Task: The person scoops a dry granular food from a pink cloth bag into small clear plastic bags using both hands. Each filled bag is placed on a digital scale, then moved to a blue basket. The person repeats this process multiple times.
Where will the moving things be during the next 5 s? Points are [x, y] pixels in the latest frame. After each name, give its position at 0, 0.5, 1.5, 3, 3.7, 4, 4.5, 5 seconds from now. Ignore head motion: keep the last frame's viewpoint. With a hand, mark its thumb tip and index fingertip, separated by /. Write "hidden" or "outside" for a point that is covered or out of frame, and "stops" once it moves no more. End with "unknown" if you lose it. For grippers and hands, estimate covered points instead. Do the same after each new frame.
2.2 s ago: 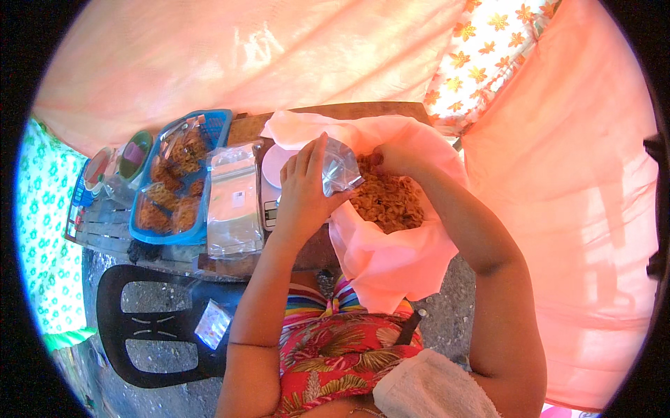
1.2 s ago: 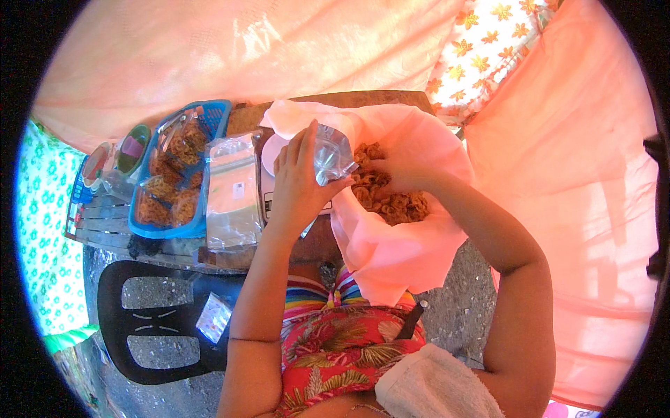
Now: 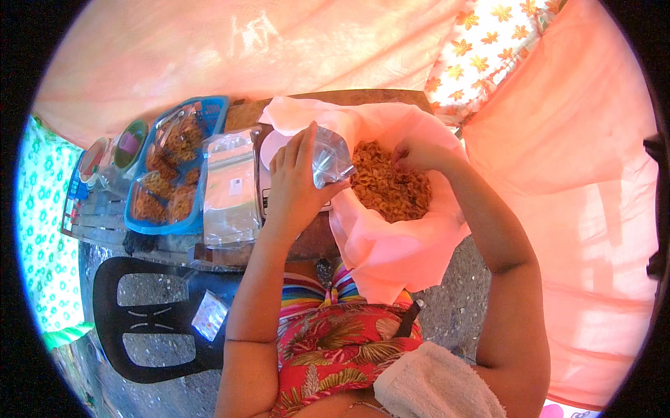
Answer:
golden snack chip: hidden hidden hidden hidden hidden hidden [355, 130] [388, 134]
left hand: [341, 183]/[310, 122] [343, 187]/[313, 125] [349, 189]/[324, 127] [343, 179]/[311, 116] [340, 182]/[305, 120] [336, 183]/[303, 122] [343, 185]/[313, 123] [342, 184]/[314, 125]
right hand: [398, 166]/[395, 163] [397, 155]/[392, 152] [377, 128]/[372, 128] [366, 177]/[358, 162] [374, 143]/[368, 139] [363, 144]/[356, 137] [359, 127]/[354, 129] [393, 128]/[385, 127]

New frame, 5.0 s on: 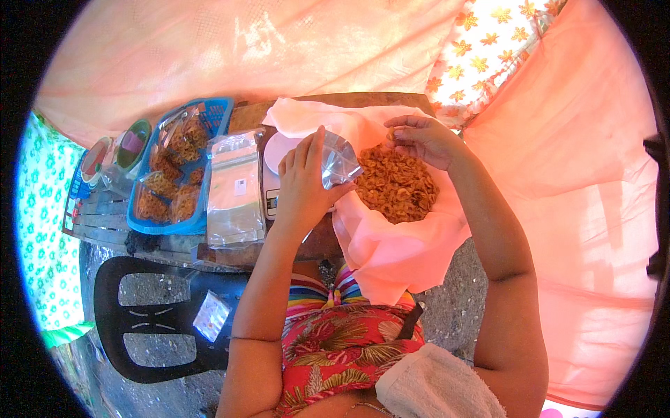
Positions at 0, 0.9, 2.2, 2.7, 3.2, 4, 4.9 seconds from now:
clear and silver plastic pouch: [337, 163] [337, 164] [339, 168] [338, 168] [337, 169] [348, 162] [360, 161]
left hand: [346, 186]/[319, 127] [349, 190]/[319, 126] [350, 193]/[323, 130] [350, 193]/[321, 131] [350, 194]/[322, 132] [359, 188]/[333, 126] [364, 186]/[351, 126]
right hand: [396, 130]/[388, 129] [405, 135]/[402, 138] [413, 167]/[404, 162] [397, 188]/[385, 178] [363, 158]/[361, 160] [378, 127]/[378, 127] [397, 133]/[399, 131]

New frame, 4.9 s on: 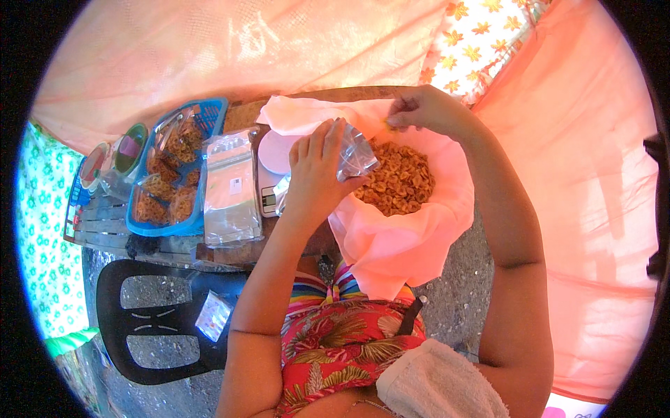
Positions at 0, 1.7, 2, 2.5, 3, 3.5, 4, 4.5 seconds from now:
right hand: [389, 125]/[391, 123] [406, 145]/[404, 141] [412, 161]/[409, 158] [416, 156]/[414, 154] [389, 132]/[384, 132] [401, 117]/[390, 114] [414, 148]/[404, 143] [403, 152]/[402, 149]

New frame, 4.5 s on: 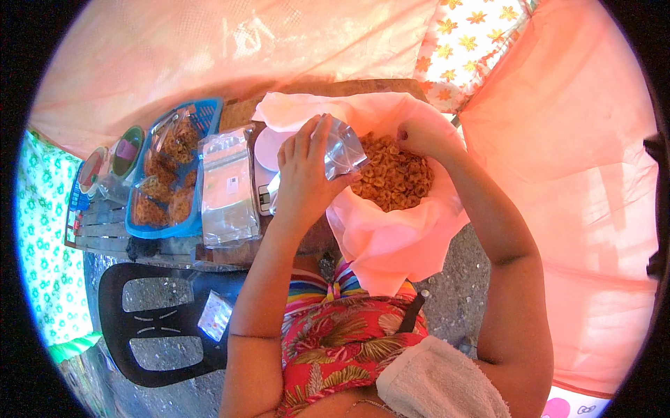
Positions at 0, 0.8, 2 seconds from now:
right hand: [401, 146]/[400, 142] [395, 126]/[396, 122] [385, 174]/[373, 164]

